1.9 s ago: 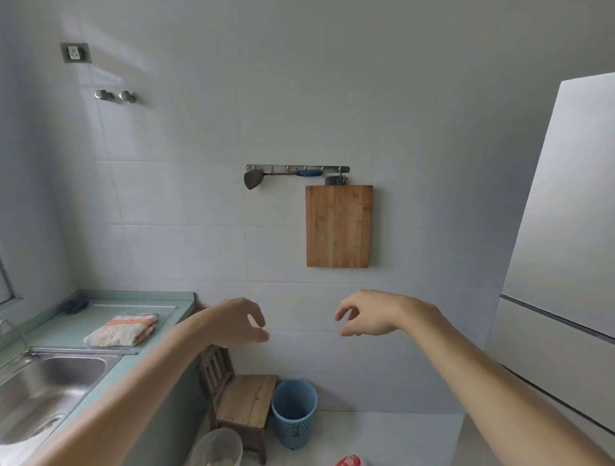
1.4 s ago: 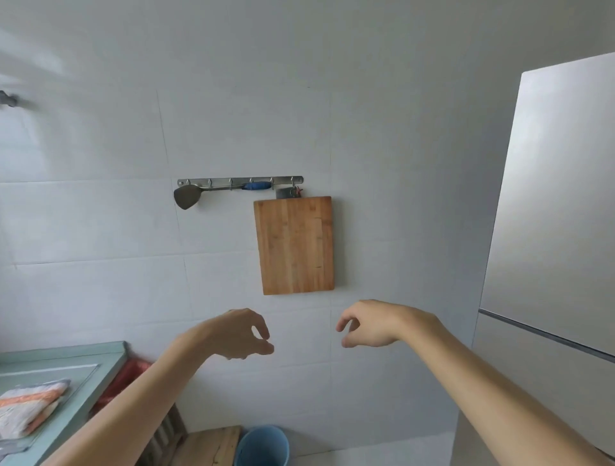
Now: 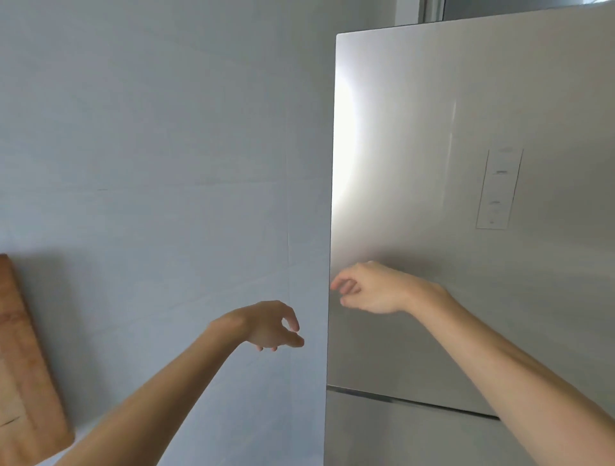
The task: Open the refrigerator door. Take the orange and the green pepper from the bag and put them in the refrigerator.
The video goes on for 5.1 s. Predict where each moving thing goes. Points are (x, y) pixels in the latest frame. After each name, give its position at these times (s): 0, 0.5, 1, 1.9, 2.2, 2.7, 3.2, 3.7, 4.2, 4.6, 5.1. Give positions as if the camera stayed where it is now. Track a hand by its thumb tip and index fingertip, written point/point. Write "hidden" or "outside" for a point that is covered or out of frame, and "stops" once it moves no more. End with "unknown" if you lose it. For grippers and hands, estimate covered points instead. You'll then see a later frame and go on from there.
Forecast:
upper refrigerator door: (478, 216) (476, 215) (522, 243) outside outside outside outside stops
left hand: (304, 339)/(299, 329) (355, 293)/(334, 268) (329, 364)/(327, 346) outside outside outside outside outside outside outside outside
right hand: (342, 299)/(331, 291) (330, 250)/(338, 246) (343, 287)/(354, 292) unknown

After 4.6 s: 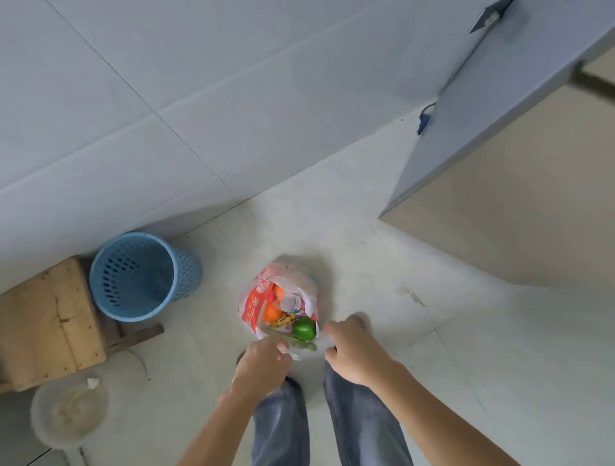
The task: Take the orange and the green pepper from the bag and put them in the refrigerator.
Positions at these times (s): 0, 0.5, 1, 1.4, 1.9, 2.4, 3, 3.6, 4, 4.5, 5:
orange: (272, 312) (272, 312) (275, 313) (264, 329) (239, 333) hidden hidden hidden hidden hidden hidden
green bell pepper: (304, 329) (304, 329) (302, 327) (297, 326) (352, 349) hidden hidden hidden hidden hidden hidden
left hand: (281, 355)/(289, 346) (269, 330)/(274, 319) (271, 319)/(268, 293) (274, 337)/(258, 315) (269, 371)/(232, 305) unknown
right hand: (333, 342)/(328, 330) (297, 345)/(293, 326) (302, 339)/(303, 318) (283, 339)/(306, 321) (311, 389)/(361, 340) unknown

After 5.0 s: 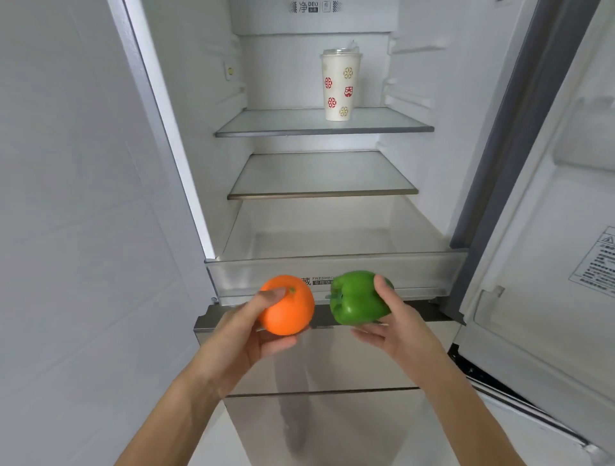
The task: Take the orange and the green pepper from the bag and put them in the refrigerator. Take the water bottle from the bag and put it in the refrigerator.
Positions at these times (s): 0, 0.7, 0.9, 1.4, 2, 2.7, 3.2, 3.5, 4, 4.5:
orange: (285, 305) (265, 223) (274, 232) (270, 236) (271, 228) (270, 235) stops
green bell pepper: (360, 298) (301, 233) (308, 234) (298, 228) stops
left hand: (285, 294)/(293, 295) (265, 244)/(271, 198) (264, 240)/(280, 211) (252, 244)/(268, 212) (257, 227)/(265, 227) (220, 286)/(227, 274) outside outside outside outside
right hand: (373, 280)/(353, 287) (287, 229)/(304, 225) (297, 227)/(317, 224) (295, 234)/(308, 220) (303, 230)/(306, 218) (303, 259)/(297, 250) (184, 458)/(180, 429) outside outside outside

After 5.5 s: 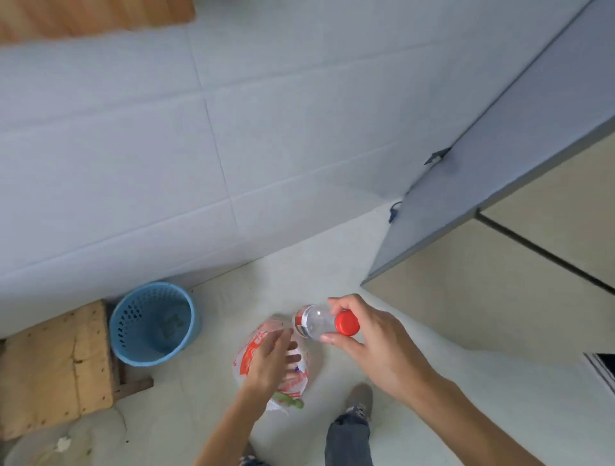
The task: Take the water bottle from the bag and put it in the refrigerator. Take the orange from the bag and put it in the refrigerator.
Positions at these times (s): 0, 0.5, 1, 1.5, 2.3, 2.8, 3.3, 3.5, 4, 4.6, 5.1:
water bottle with red cap: (319, 322) outside hidden hidden hidden hidden hidden hidden hidden hidden hidden
left hand: (290, 334)/(295, 337) outside outside unknown
right hand: (323, 337)/(334, 315) outside unknown

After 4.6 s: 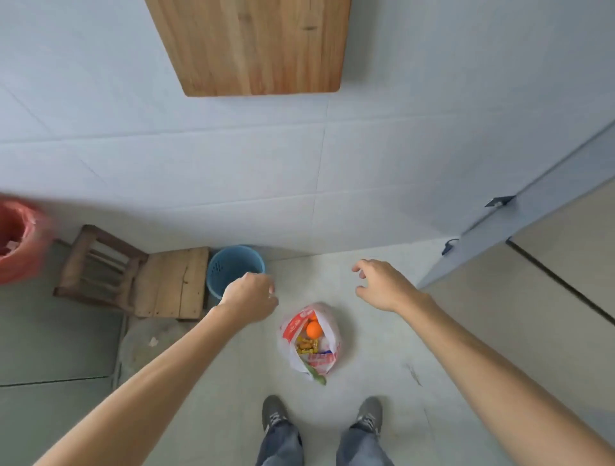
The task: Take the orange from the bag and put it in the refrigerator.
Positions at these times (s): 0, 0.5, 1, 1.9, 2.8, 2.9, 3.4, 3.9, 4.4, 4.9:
orange: (312, 316) (312, 316) (312, 316) (305, 318) (494, 250) (550, 238) outside outside outside outside
orange: (314, 330) (314, 330) (314, 326) (322, 325) (578, 284) outside outside outside outside outside
left hand: (272, 294)/(273, 291) (299, 353)/(299, 351) (307, 335)/(310, 326) (311, 328)/(300, 308) (543, 279)/(495, 232) outside/(557, 220) outside outside outside outside
right hand: (360, 288)/(356, 270) (317, 344)/(318, 336) (320, 336)/(314, 325) (317, 333)/(325, 317) (563, 298)/(603, 261) outside outside outside outside outside

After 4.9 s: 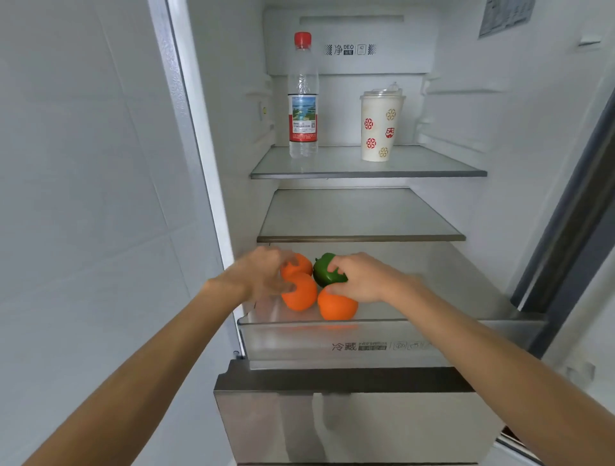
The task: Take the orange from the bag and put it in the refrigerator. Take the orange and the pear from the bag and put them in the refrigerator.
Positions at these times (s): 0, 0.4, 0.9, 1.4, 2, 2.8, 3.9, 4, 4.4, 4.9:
left hand: (296, 288)/(297, 264) (214, 363)/(217, 348) outside outside outside outside outside outside outside outside
right hand: (327, 289)/(335, 275) (296, 341)/(285, 322) outside outside outside outside outside outside outside outside

